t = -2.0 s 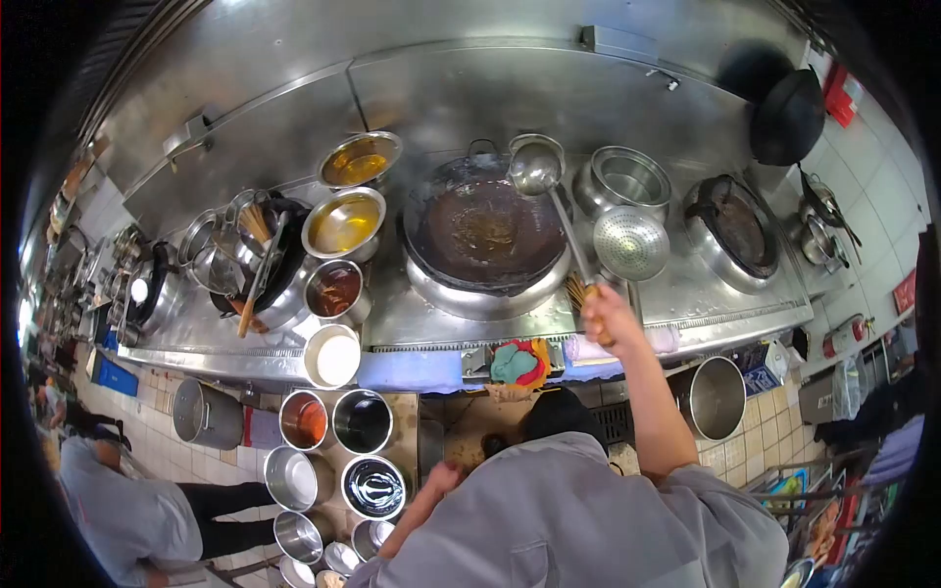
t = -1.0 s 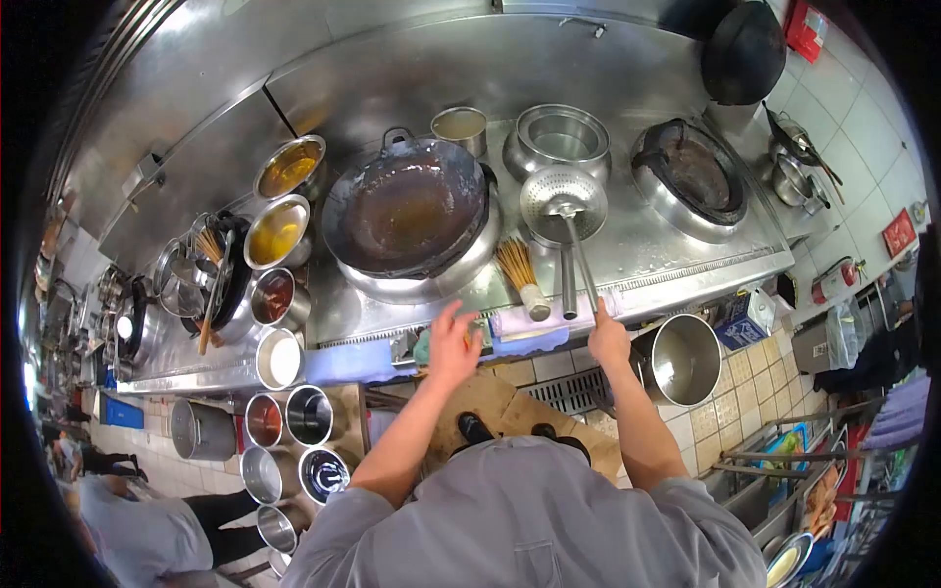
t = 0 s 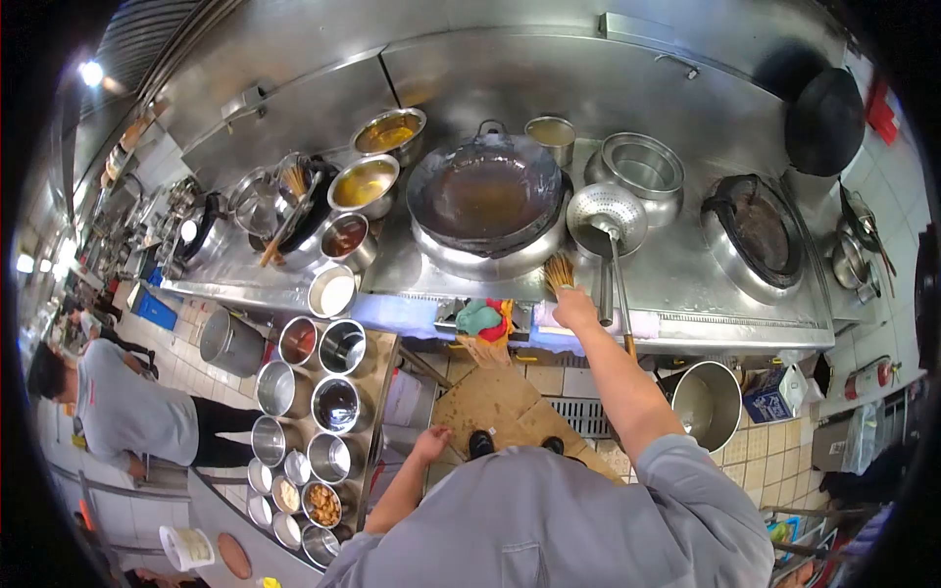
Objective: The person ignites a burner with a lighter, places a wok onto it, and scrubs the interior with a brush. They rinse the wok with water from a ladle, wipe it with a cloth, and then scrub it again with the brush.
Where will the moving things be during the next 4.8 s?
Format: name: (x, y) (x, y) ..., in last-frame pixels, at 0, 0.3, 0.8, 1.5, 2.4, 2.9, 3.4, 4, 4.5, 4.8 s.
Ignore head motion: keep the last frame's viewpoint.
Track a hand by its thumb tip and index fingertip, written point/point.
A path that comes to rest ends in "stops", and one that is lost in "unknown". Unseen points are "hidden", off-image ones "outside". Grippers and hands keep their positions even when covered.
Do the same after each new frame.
long steel ladle with wooden grip: (619, 284) (619, 284) (619, 284) (614, 283) (531, 206) (475, 188) (546, 193) (498, 223) (534, 231) (563, 173)
left hand: (449, 431)/(448, 431) (439, 450)/(436, 452) (463, 294)/(462, 288) (475, 236)/(476, 236) (435, 502)/(438, 499) (419, 463)/(421, 463) (430, 481)/(425, 477) (433, 424)/(435, 425) (422, 460)/(428, 461) (418, 454)/(423, 452)
right hand: (557, 309)/(562, 288) (562, 356)/(569, 337) (639, 470)/(637, 468) (640, 352)/(632, 358) (560, 246)/(561, 241) (493, 197)/(494, 201) (570, 247)/(577, 230) (511, 248)/(514, 250) (588, 232)/(571, 244) (589, 179)/(594, 184)

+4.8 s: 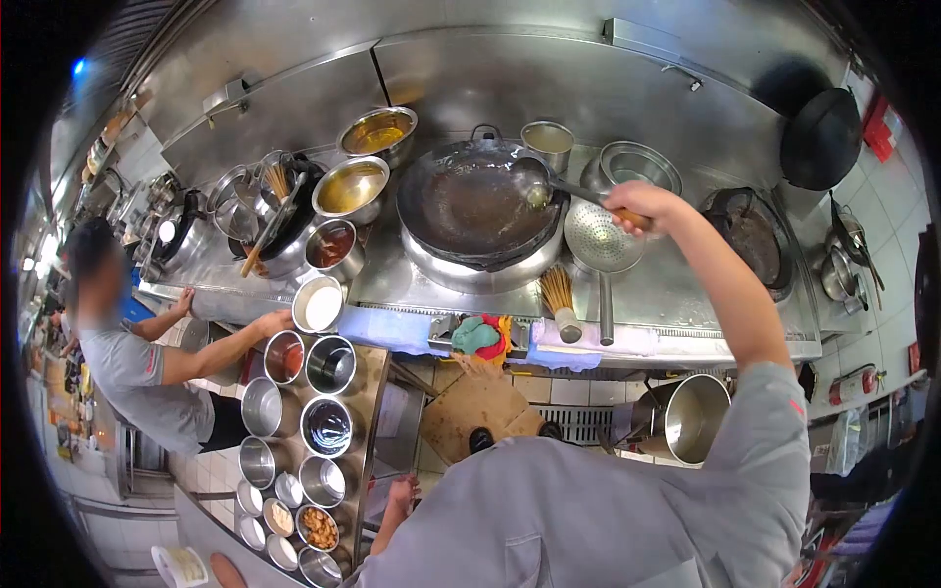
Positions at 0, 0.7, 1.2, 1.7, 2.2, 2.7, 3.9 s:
long steel ladle with wooden grip: (573, 190) (537, 224) (539, 210) (565, 228) (628, 299) (616, 308) (616, 308)
left hand: (413, 472)/(417, 470) (481, 265)/(476, 261) (490, 254)/(478, 257) (489, 261)/(480, 256) (418, 492)/(418, 487) (482, 447)/(481, 446) (468, 482)/(464, 482)
right hand: (604, 200)/(609, 205) (561, 291)/(570, 265) (560, 301)/(561, 284) (573, 307)/(580, 294) (627, 364)/(641, 342) (608, 454)/(608, 457) (608, 460)/(605, 459)

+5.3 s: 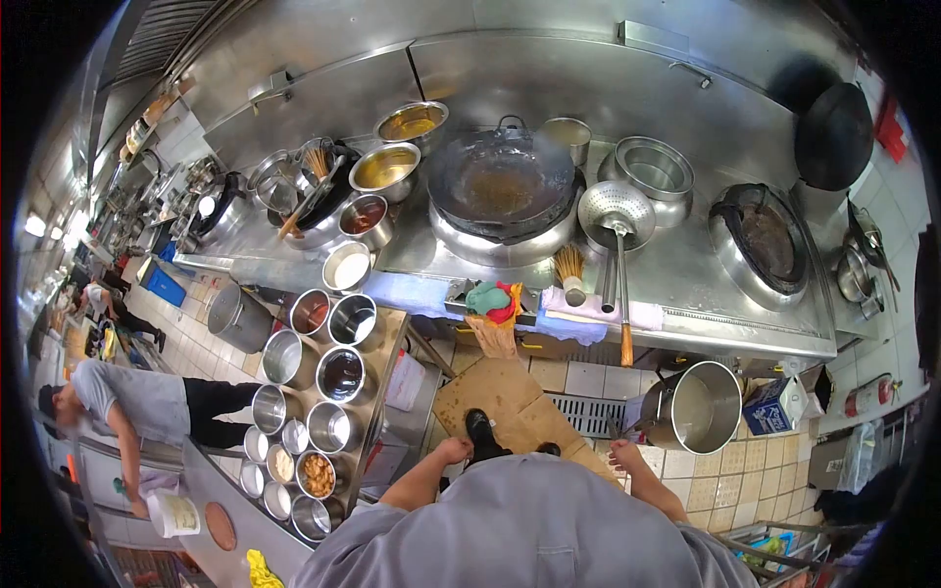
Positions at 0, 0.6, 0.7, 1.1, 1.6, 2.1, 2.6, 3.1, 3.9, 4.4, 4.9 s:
large black wok: (501, 181) (501, 181) (501, 181) (501, 181) (501, 181) (501, 181) (501, 181) (501, 181) (473, 142) (361, 135) (315, 135)
green cloth: (487, 297) (487, 297) (487, 297) (487, 297) (492, 297) (485, 298) (458, 259) (483, 237) (459, 198) (352, 185) (319, 188)
left hand: (471, 443)/(469, 448) (468, 445)/(467, 449) (469, 444)/(467, 447) (473, 443)/(470, 444) (490, 312)/(482, 280) (490, 310)/(487, 277) (451, 227)/(468, 243) (480, 204)/(485, 219) (459, 176)/(463, 183) (358, 168)/(354, 172) (328, 171)/(317, 178)
right hand: (609, 440)/(608, 442) (611, 444)/(608, 445) (610, 445)/(607, 446) (608, 443)/(606, 444) (611, 456)/(609, 458) (540, 428)/(545, 418) (533, 364)/(538, 363) (569, 479)/(566, 482) (573, 386)/(570, 387) (567, 395)/(564, 397) (579, 391)/(577, 396)

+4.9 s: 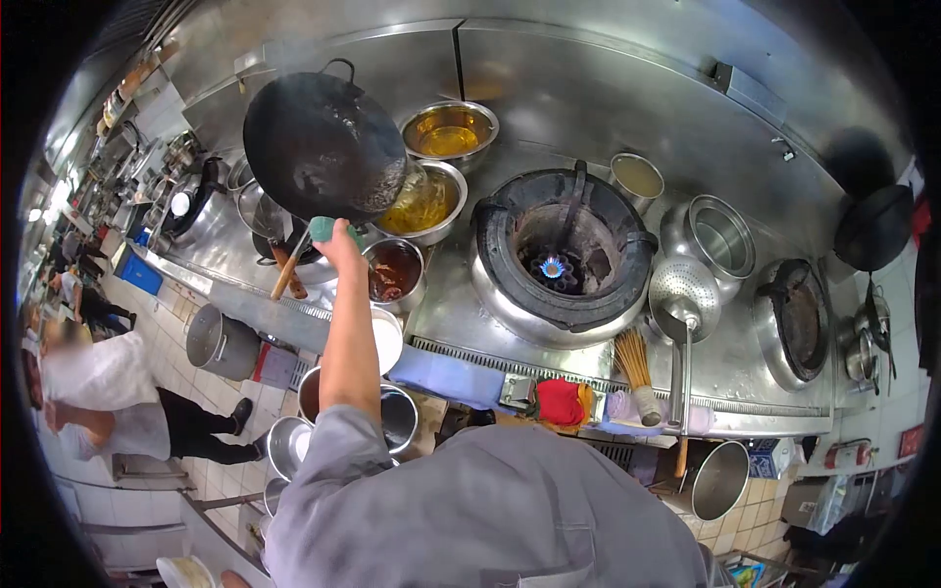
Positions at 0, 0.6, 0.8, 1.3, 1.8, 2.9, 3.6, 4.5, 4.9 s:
large black wok: (324, 150) (318, 111) (334, 99) (527, 173) (616, 261) (584, 250) (581, 251) (598, 250) (596, 254)
long steel ladle with wooden grip: (687, 382) (687, 382) (687, 382) (687, 382) (728, 344) (727, 294) (607, 330) (733, 273) (747, 274)
green cloth: (329, 231) (326, 205) (333, 192) (497, 262) (547, 340) (538, 337) (466, 463) (539, 329) (536, 322)
left hand: (345, 214)/(327, 219) (338, 190)/(320, 196) (352, 177)/(332, 180) (512, 240)/(517, 245) (577, 320)/(577, 325) (549, 313)/(559, 337) (474, 477)/(463, 472) (559, 303)/(561, 316) (560, 305)/(559, 315)
right hand: (614, 469)/(610, 471) (619, 470)/(616, 472) (621, 474)/(618, 476) (670, 475)/(658, 473) (722, 393)/(720, 395) (762, 334)/(745, 318) (649, 376)/(631, 370) (724, 307)/(730, 300) (763, 272)/(763, 274)

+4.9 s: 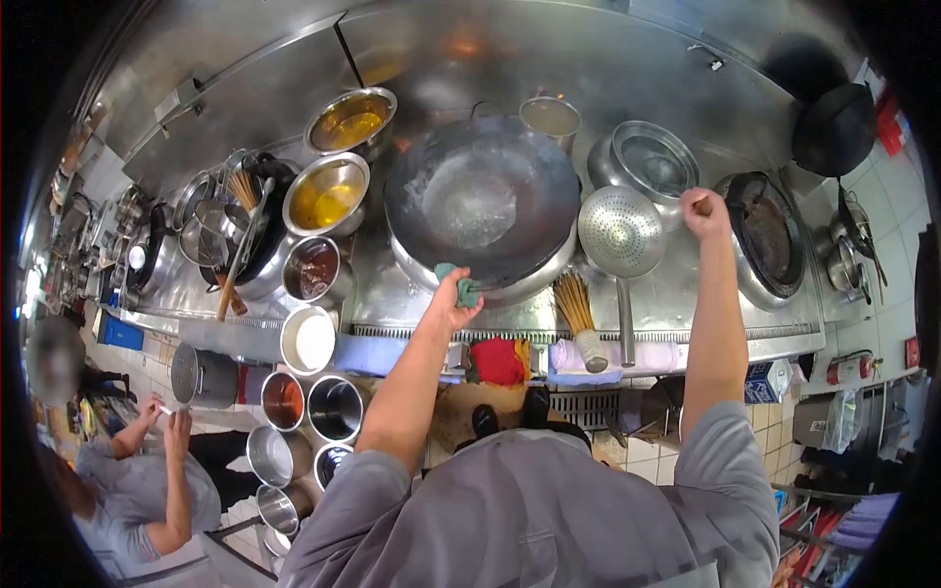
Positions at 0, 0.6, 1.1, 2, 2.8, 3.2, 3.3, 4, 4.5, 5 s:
large black wok: (481, 203) (468, 215) (468, 215) (475, 200) (455, 190) stops
long steel ladle with wooden grip: (679, 191) (671, 238) (585, 310) (622, 306) stops
bamboo wok brush: (579, 320) (579, 320) (579, 320) (576, 314) (440, 190) (427, 213) (453, 234) (493, 161) (474, 161) (440, 172)
green cloth: (462, 285) (433, 453) (431, 385) (465, 286) (459, 286) (459, 286) (459, 285) (462, 283) (451, 282) (448, 282)
left hand: (467, 263)/(471, 274) (443, 466)/(435, 459) (433, 377)/(447, 373) (469, 267)/(471, 272) (468, 273)/(471, 275) (468, 271)/(474, 274) (468, 270)/(472, 273) (467, 269)/(469, 273) (460, 272)/(461, 274) (458, 269)/(459, 272)
right hand: (696, 185)/(697, 187) (731, 276)/(689, 257) (654, 384)/(628, 363) (581, 353)/(603, 329) (448, 212)/(456, 195) (448, 230)/(452, 214) (477, 237)/(477, 224) (512, 178)/(513, 171) (492, 189)/(494, 174) (451, 197)/(458, 182)

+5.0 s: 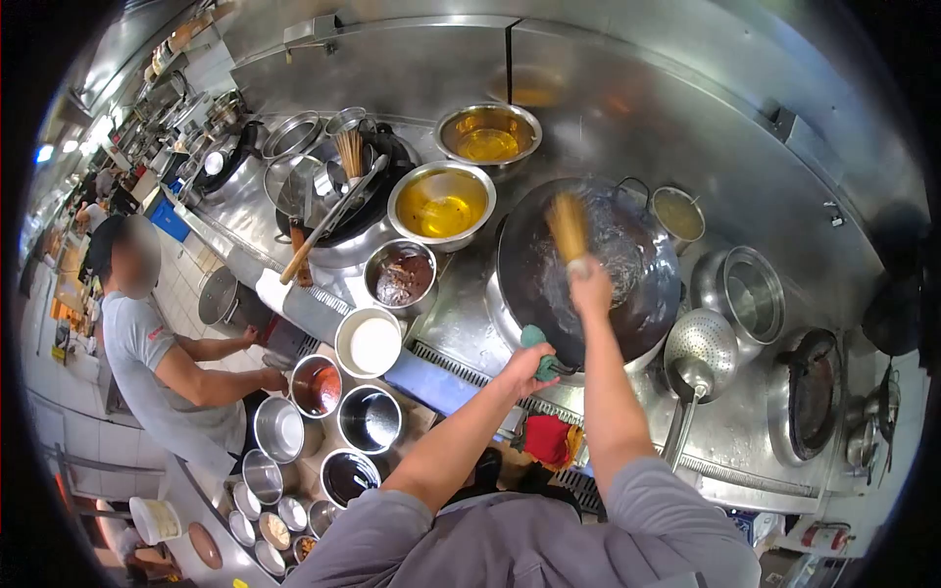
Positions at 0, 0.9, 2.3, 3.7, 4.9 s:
large black wok: (588, 273) (579, 277) (593, 273) (676, 334) (610, 291)
bamboo wok brush: (570, 237) (642, 270) (614, 318) (610, 341) (634, 234)
green cloth: (540, 353) (541, 352) (539, 352) (556, 303) (545, 359)
left hand: (555, 346)/(552, 347) (553, 345)/(552, 346) (557, 343)/(554, 342) (566, 332)/(534, 300) (557, 348)/(557, 350)
right hand: (575, 270)/(586, 257) (648, 291)/(651, 287) (638, 340)/(639, 329) (619, 398)/(639, 373) (637, 270)/(643, 259)

